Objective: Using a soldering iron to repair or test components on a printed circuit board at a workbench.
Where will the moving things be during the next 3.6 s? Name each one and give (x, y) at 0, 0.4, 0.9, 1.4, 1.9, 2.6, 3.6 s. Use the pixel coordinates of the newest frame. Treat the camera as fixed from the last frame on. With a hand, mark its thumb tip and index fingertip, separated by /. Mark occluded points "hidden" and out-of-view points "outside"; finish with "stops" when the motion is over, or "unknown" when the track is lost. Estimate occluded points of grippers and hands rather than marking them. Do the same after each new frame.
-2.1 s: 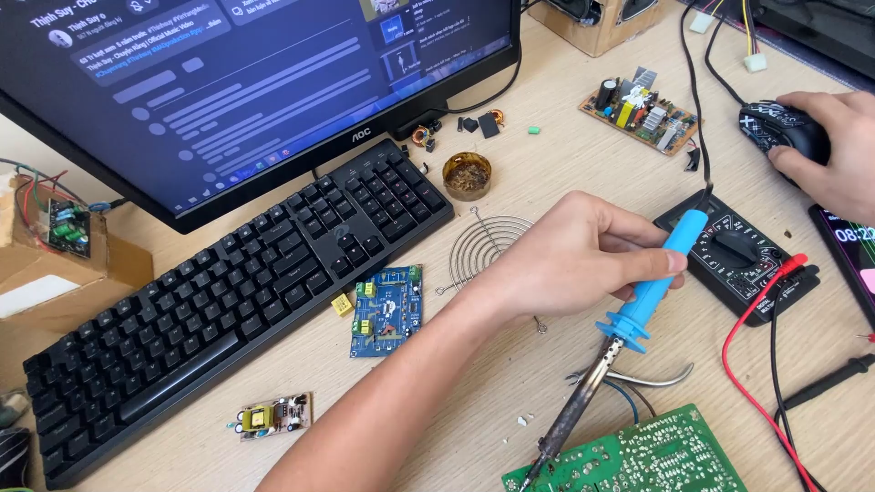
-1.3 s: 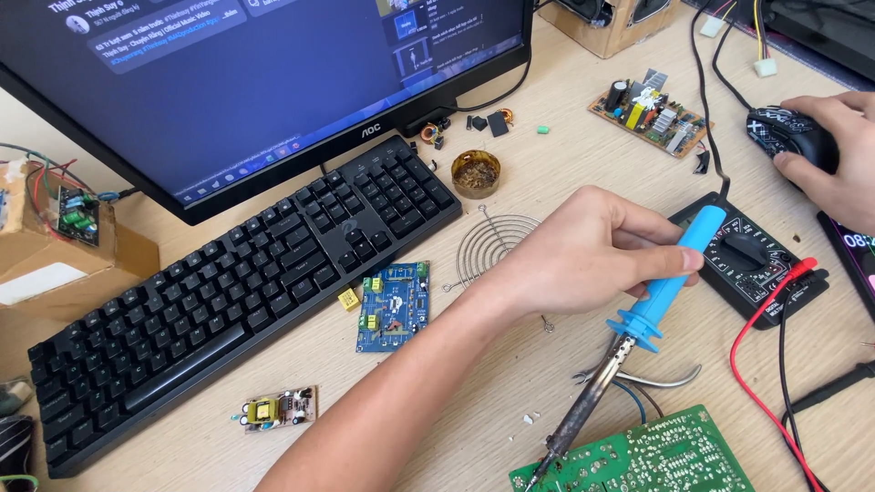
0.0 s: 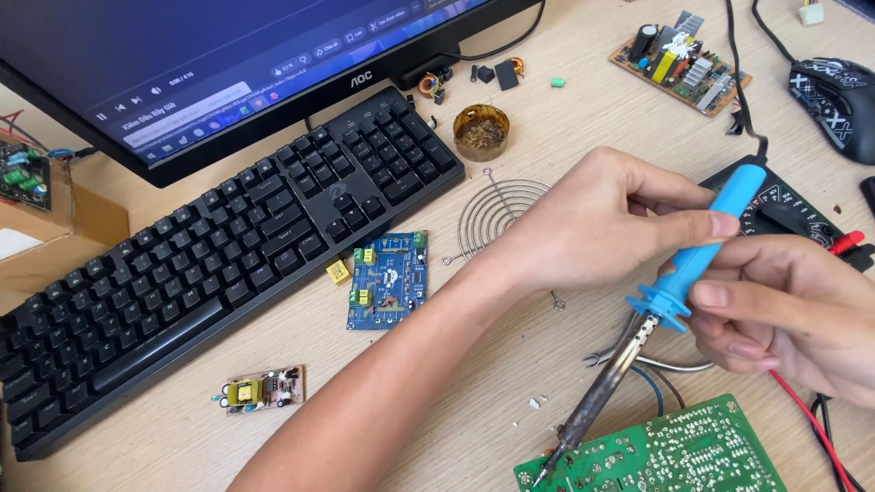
left hand: (730, 227)/(741, 234) (728, 229)/(709, 262) (517, 346)/(524, 342) (503, 458)/(518, 475) outside (521, 488)/outside (522, 479)/outside
right hand: (694, 298)/(688, 311) (683, 294)/(656, 298) (669, 291)/(644, 270) (675, 281)/(650, 275) (678, 284)/(653, 277) (687, 291)/(655, 284) (691, 285)/(657, 275)

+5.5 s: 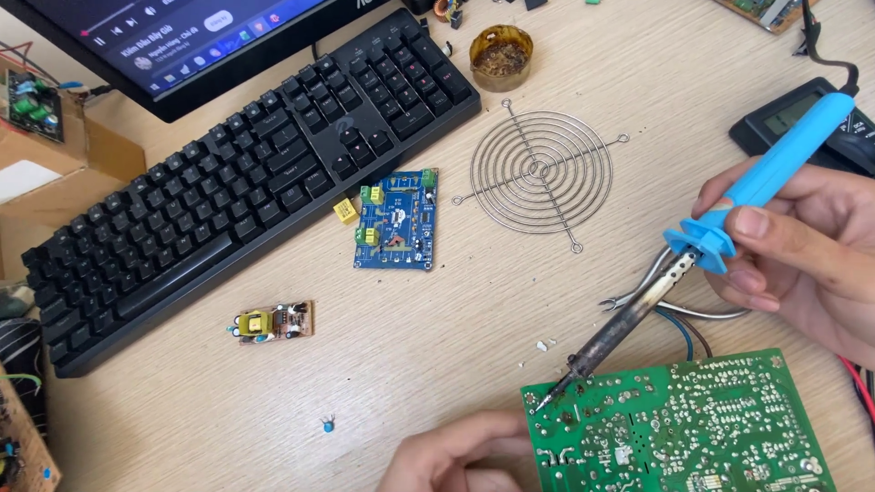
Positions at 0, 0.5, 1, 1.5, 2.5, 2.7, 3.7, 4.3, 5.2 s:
blue-handled soldering iron: (694, 250) (707, 249) (704, 255) stops
right hand: (730, 221)/(694, 213) (745, 217)/(704, 211) (739, 225)/(701, 217) (740, 227)/(705, 220) (742, 230)/(705, 221) (740, 234)/(698, 225) (744, 231)/(707, 219) stops

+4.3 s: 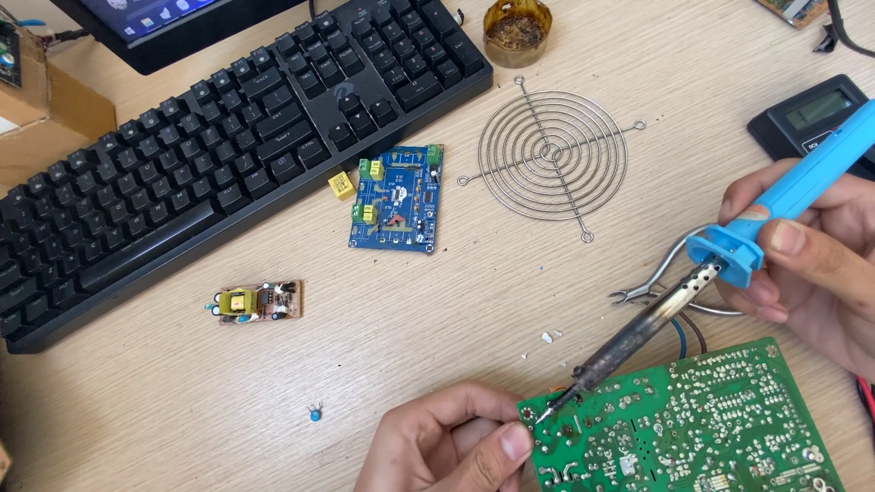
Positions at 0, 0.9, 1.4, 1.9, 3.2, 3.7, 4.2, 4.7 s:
blue-handled soldering iron: (719, 260) (719, 259) (734, 271) (726, 269) (730, 285) (739, 280) (748, 283) (740, 282)
large green circuit board: (674, 430) (675, 433) (666, 434) hidden hidden (651, 412) stops
left hand: (528, 431)/(520, 429) (528, 432)/(525, 419) outside/(507, 418) unknown
right hand: (766, 233)/(723, 216) (765, 232)/(721, 217) (789, 236)/(748, 221) (783, 254)/(743, 224) (780, 262)/(751, 238) (793, 253)/(757, 232) (802, 253)/(768, 232) (797, 254)/(758, 229)

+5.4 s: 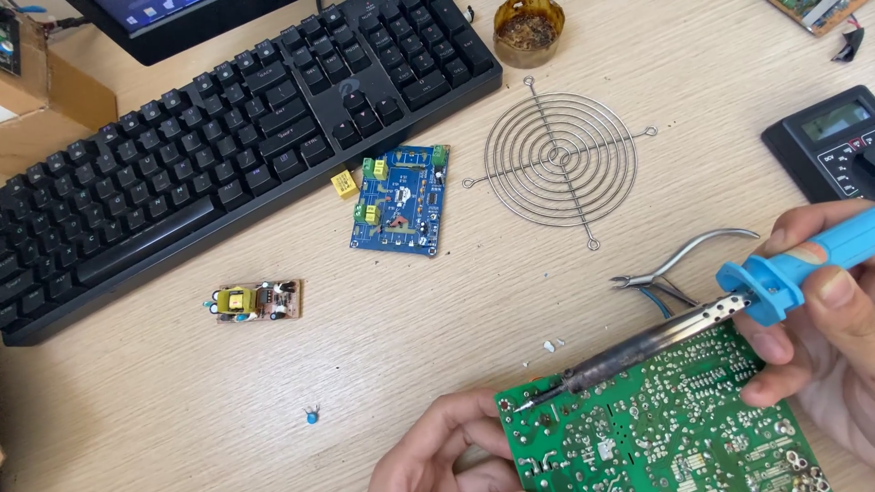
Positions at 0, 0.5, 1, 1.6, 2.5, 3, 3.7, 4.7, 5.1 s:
left hand: (510, 463)/(516, 403) (513, 458)/(520, 412) (512, 448)/(516, 407) (514, 466)/(512, 395) (508, 464)/(521, 402) (511, 480)/(521, 410) (516, 464)/(527, 406) (501, 428)/(501, 409) (504, 414)/(512, 407)

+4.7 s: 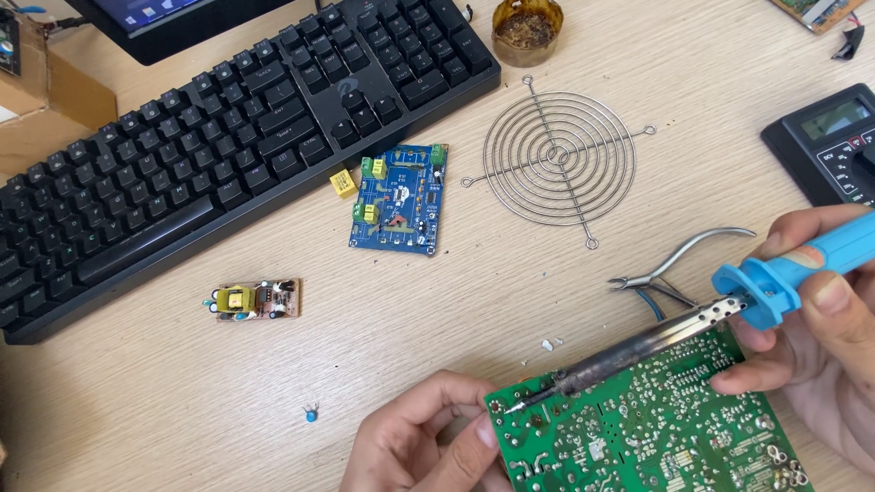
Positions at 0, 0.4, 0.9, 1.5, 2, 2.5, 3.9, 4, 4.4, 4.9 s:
blue-handled soldering iron: (749, 295) (760, 297) (770, 287) (746, 280) (741, 278) (742, 281) stops
left hand: (500, 426)/(500, 407) (502, 412)/(510, 405) (513, 478)/(506, 386) (517, 481)/(511, 381) (519, 478)/(516, 379) (518, 482)/(512, 382) (523, 475)/(518, 392) (523, 474)/(522, 392) (526, 480)/(509, 383) (521, 472)/(508, 395)
right hand: (808, 275)/(771, 244) (813, 275)/(780, 246) (839, 268)/(797, 225) (806, 252)/(769, 228) (798, 251)/(758, 230) (795, 257)/(758, 229) (797, 261)/(763, 230) (800, 262)/(763, 231) (802, 260)/(764, 232) (802, 261)/(770, 230)

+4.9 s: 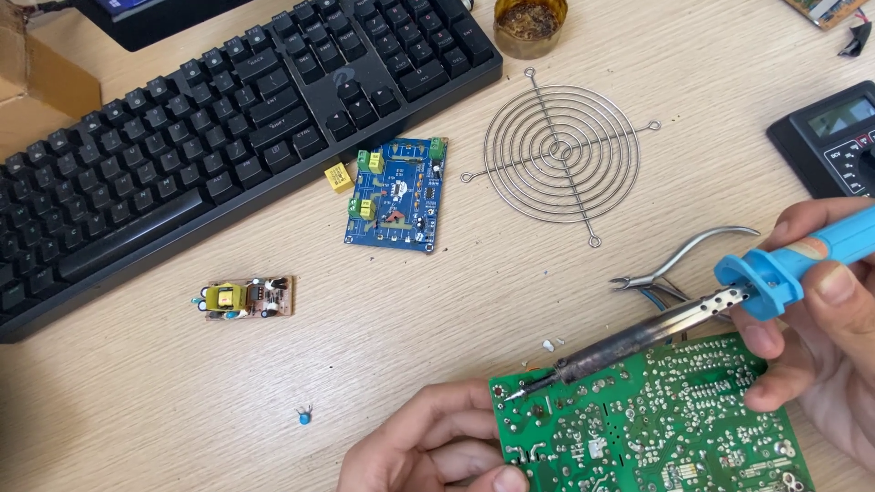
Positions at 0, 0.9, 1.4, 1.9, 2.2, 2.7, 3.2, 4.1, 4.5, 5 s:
left hand: (523, 479)/(509, 399) (523, 484)/(530, 391) (524, 481)/(530, 390) (524, 479)/(529, 399) (519, 480)/(522, 398) (516, 489)/(501, 378) (511, 471)/(536, 392) (533, 489)/(523, 384) outside/(523, 391) outside/(518, 393)
right hand: (812, 264)/(777, 231) (812, 264)/(773, 235) (810, 267)/(773, 236) (811, 268)/(777, 234) (814, 268)/(777, 234) (819, 269)/(788, 229) (816, 268)/(794, 237) stops

